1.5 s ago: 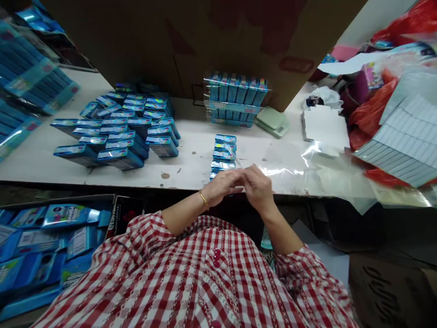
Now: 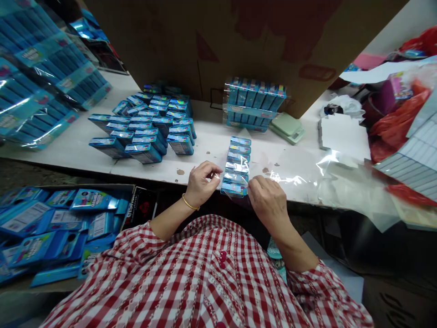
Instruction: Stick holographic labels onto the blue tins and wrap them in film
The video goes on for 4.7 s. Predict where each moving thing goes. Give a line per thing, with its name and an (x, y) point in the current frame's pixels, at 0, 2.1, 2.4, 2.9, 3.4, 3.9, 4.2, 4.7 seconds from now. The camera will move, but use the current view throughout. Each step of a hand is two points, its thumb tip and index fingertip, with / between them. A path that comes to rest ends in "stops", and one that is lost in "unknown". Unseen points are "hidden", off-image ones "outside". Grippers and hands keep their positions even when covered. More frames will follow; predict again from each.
row of six blue tins: (236, 167) (225, 183) (224, 186) (223, 187) (224, 184) stops
clear plastic film sleeve: (235, 173) (231, 151) (229, 151) (226, 156) (228, 156) (229, 151) stops
left hand: (218, 175)/(223, 174) (217, 148)/(221, 151) (219, 152)/(220, 154) (212, 161)/(213, 159) (214, 159)/(216, 156) (217, 149)/(218, 151) (217, 148)/(218, 152) (212, 160)/(212, 161)
right hand: (250, 184)/(251, 190) (241, 157)/(242, 158) (239, 157)/(240, 158) (238, 164)/(238, 162) (242, 162)/(241, 158) (243, 152)/(240, 156) (243, 153)/(239, 154) (240, 165)/(239, 166)

